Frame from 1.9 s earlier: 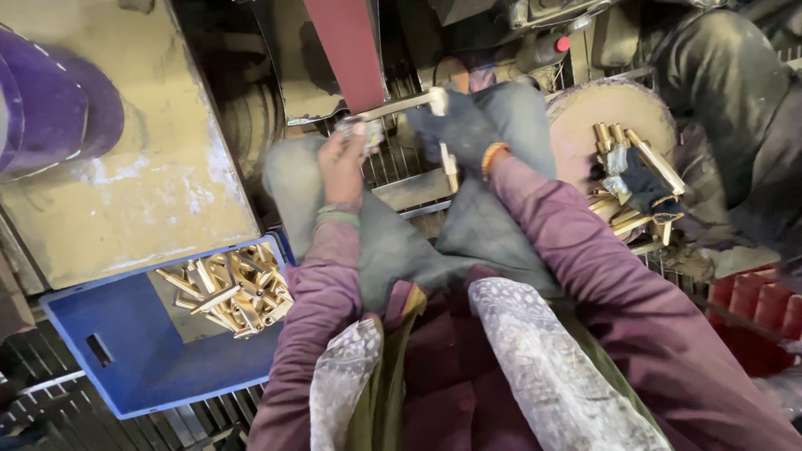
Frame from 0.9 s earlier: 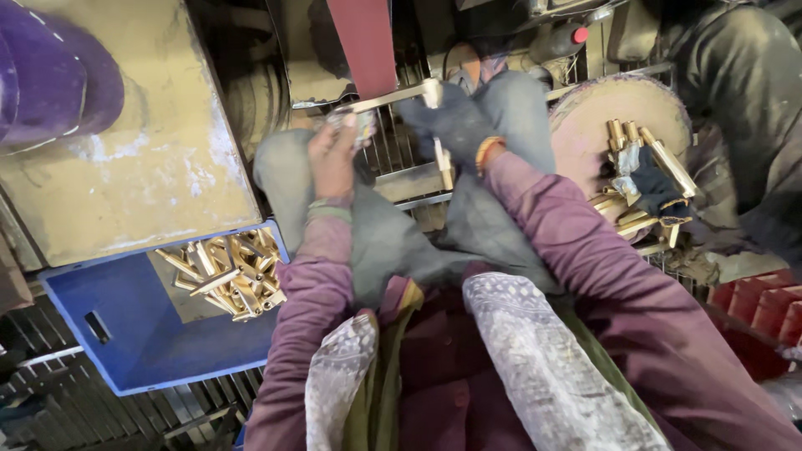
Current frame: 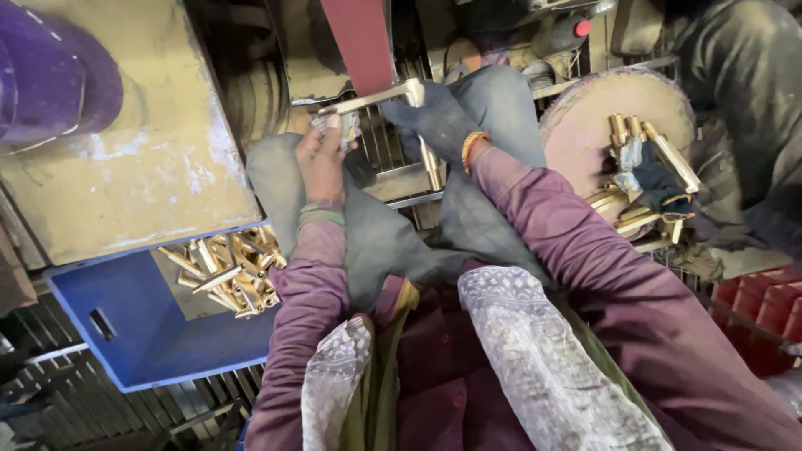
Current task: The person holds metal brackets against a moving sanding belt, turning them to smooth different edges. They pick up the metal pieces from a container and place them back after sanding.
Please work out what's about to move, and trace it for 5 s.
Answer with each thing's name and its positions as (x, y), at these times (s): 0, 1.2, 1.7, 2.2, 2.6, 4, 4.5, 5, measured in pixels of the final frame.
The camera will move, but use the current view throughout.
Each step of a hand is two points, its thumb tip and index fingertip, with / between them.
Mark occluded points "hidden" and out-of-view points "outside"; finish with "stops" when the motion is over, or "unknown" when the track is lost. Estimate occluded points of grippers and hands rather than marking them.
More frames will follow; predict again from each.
brass L-shaped bracket: (380, 96) (427, 142) (424, 230) (405, 166) (404, 102) (391, 101) (382, 105) (405, 222)
small crumpled grey rag: (340, 127) (367, 152) (360, 266) (349, 194) (366, 129) (344, 131) (336, 134) (352, 185)
left hand: (333, 120)/(342, 115) (377, 167)/(379, 147) (383, 279)/(372, 237) (370, 210)/(364, 175) (363, 125)/(370, 116) (340, 126)/(347, 123) (331, 127)/(339, 118) (358, 194)/(372, 174)
right hand: (387, 108)/(392, 110) (452, 161)/(462, 135) (463, 198)/(453, 170) (432, 173)/(433, 133) (410, 113)/(422, 117) (395, 114)/(402, 114) (392, 124)/(397, 122) (428, 274)/(428, 237)

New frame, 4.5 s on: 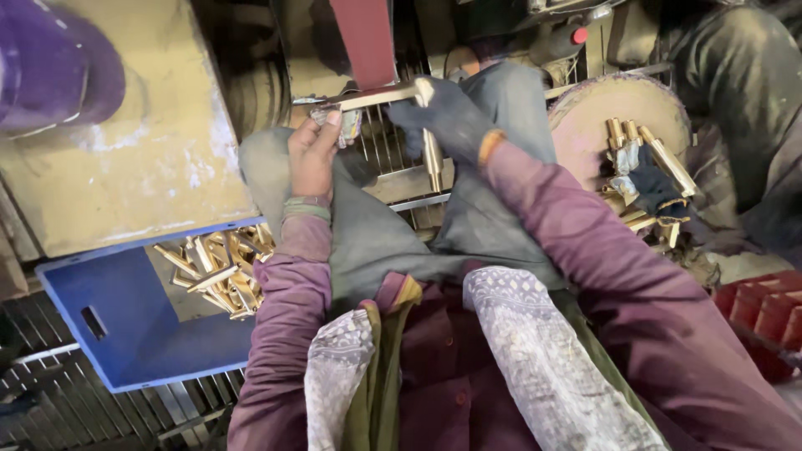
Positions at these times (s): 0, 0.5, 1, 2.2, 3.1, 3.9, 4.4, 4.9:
brass L-shaped bracket: (386, 95) (406, 211) (407, 212) (383, 103) (370, 112) (374, 108) (419, 228) (394, 232)
small crumpled grey rag: (340, 123) (354, 171) (353, 184) (362, 117) (355, 130) (360, 116) (362, 205) (336, 226)
left hand: (335, 116)/(343, 108) (360, 180)/(374, 161) (349, 182)/(369, 169) (349, 100)/(360, 94) (341, 111)/(353, 113) (347, 97)/(358, 93) (367, 220)/(380, 187) (336, 228)/(351, 204)
right hand: (396, 113)/(401, 113) (427, 263)/(428, 227) (440, 248)/(441, 211) (403, 98)/(412, 90) (401, 109)/(406, 98) (393, 107)/(411, 105) (479, 190)/(462, 182) (423, 226)/(430, 207)

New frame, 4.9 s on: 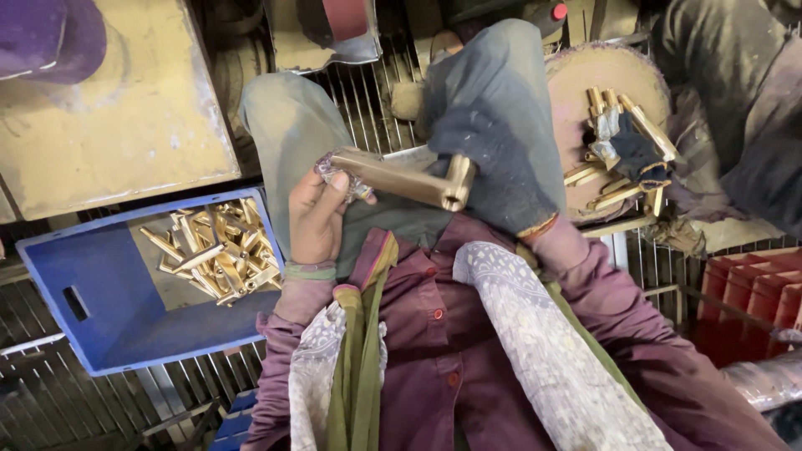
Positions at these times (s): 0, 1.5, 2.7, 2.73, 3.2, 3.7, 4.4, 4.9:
brass L-shaped bracket: (401, 180) (410, 63) (409, 66) (405, 68) (416, 66) (392, 70) (394, 62) (430, 160)
small crumpled grey rag: (341, 175) (356, 79) (359, 81) (356, 83) (367, 75) (346, 82) (348, 78) (387, 102)
left hand: (342, 176)/(356, 154) (347, 72)/(361, 68) (351, 68)/(363, 66) (347, 69)/(359, 67) (360, 63)/(372, 63) (337, 70)/(351, 71) (340, 65)/(353, 66) (385, 107)/(401, 91)
right hand: (431, 173)/(440, 150) (409, 56)/(419, 57) (412, 53)/(424, 54) (407, 53)/(419, 55) (420, 53)/(429, 54) (396, 52)/(405, 56) (400, 49)/(414, 50) (403, 215)/(407, 190)

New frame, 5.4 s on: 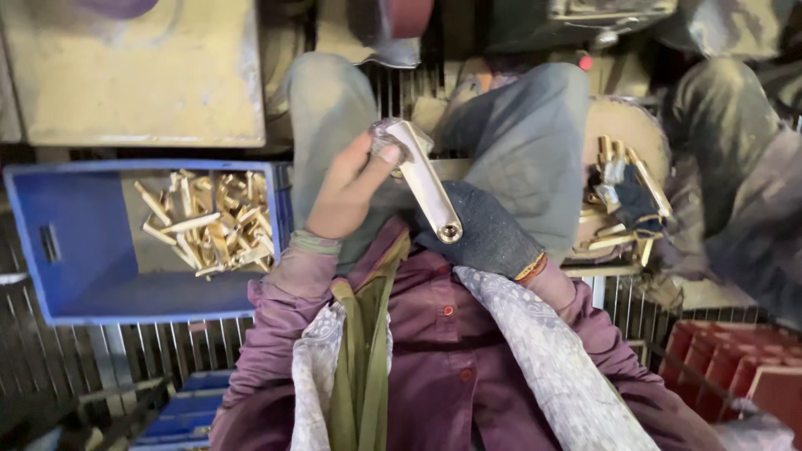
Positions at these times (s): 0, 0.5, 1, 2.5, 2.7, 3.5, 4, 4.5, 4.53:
brass L-shaped bracket: (424, 182) (325, 199) (204, 250) (204, 250) (204, 250) (204, 250) hidden hidden hidden
small crumpled grey rag: (388, 139) (220, 189) (113, 270) (285, 157) (285, 158) (325, 148) (435, 176) (432, 181) (432, 182)
left hand: (389, 152)/(406, 138) (238, 202)/(244, 177) (120, 256)/(107, 258) (281, 151)/(285, 151) (280, 151)/(283, 151) (325, 136)/(331, 140) (446, 177)/(437, 177) (440, 172)/(434, 172) (441, 173)/(434, 173)
right hand: (421, 238)/(425, 213) (354, 245)/(334, 225) (412, 191)/(418, 168) (518, 123)/(543, 98) (515, 122)/(543, 97) (539, 124)/(575, 99) (548, 135)/(581, 112) (531, 238)/(537, 226) (532, 240)/(537, 230)

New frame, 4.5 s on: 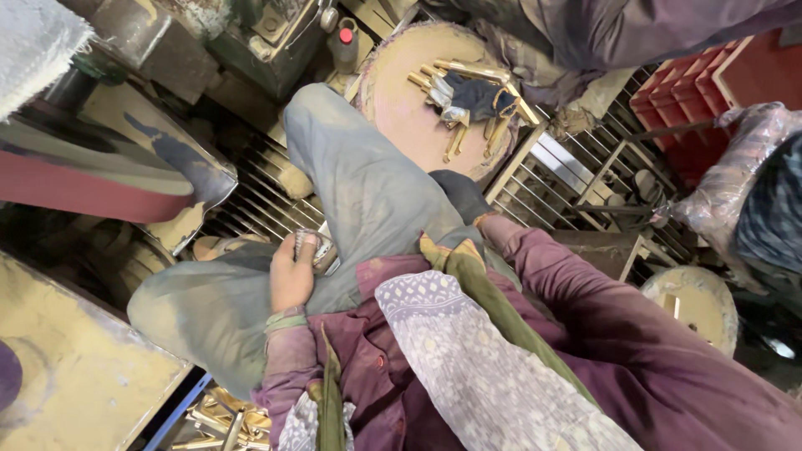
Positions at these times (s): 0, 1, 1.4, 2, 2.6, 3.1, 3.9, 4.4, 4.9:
brass L-shaped bracket: hidden hidden (418, 134) (436, 93) (412, 106) (412, 78) (342, 144) (266, 274) (289, 277)
small crumpled grey rag: (315, 248) (301, 246) (307, 246) (309, 244) (294, 251) (296, 252) (263, 243) (213, 299) (243, 296)
left hand: (310, 238)/(310, 238) (300, 235)/(300, 232) (306, 236)/(304, 235) (309, 237)/(305, 237) (294, 240)/(294, 238) (295, 240)/(295, 238) (239, 245)/(259, 231) (188, 309)/(209, 277) (216, 302)/(239, 281)
right hand: (429, 193)/(426, 179) (430, 149)/(431, 150) (424, 130)/(426, 117) (431, 114)/(427, 113) (400, 129)/(414, 106) (410, 112)/(425, 98) (367, 184)/(367, 140) (310, 295)/(283, 259) (321, 290)/(296, 261)

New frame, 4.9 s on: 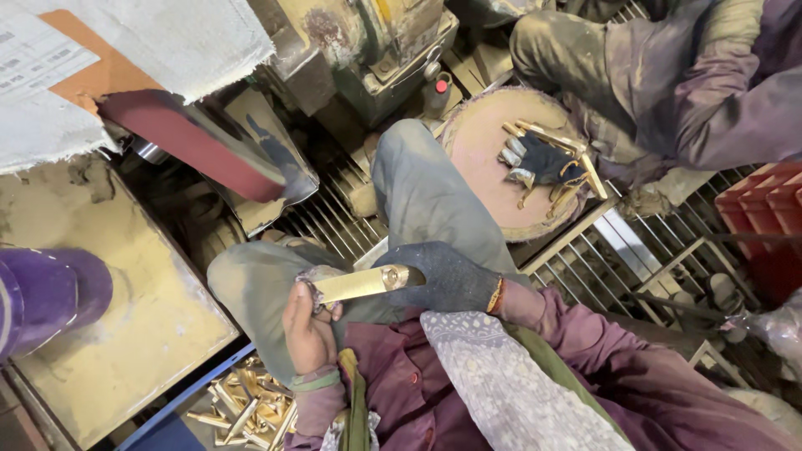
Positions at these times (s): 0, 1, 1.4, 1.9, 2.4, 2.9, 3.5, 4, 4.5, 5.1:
brass L-shaped bracket: (363, 283) (334, 257) (308, 229) (298, 219) (294, 220) (296, 219) (300, 217) (314, 218) (365, 279) (336, 246)
small crumpled grey rag: (318, 288) (284, 293) (269, 269) (265, 259) (261, 263) (261, 256) (280, 247) (298, 241) (318, 312) (293, 284)
left hand: (297, 287)/(319, 274) (298, 304)/(297, 280) (289, 273)/(277, 253) (277, 254)/(275, 253) (270, 250)/(268, 249) (259, 250)/(266, 245) (268, 242)/(278, 239) (278, 236)/(295, 226) (341, 328)/(318, 299) (312, 294)/(301, 272)
right hand: (391, 302)/(377, 270) (360, 260)/(353, 242) (332, 232)/(332, 219) (325, 236)/(328, 222) (320, 233)/(324, 220) (321, 231)/(331, 222) (314, 235)/(322, 223) (335, 255)/(336, 232) (389, 266)/(371, 251) (366, 250)/(355, 229)

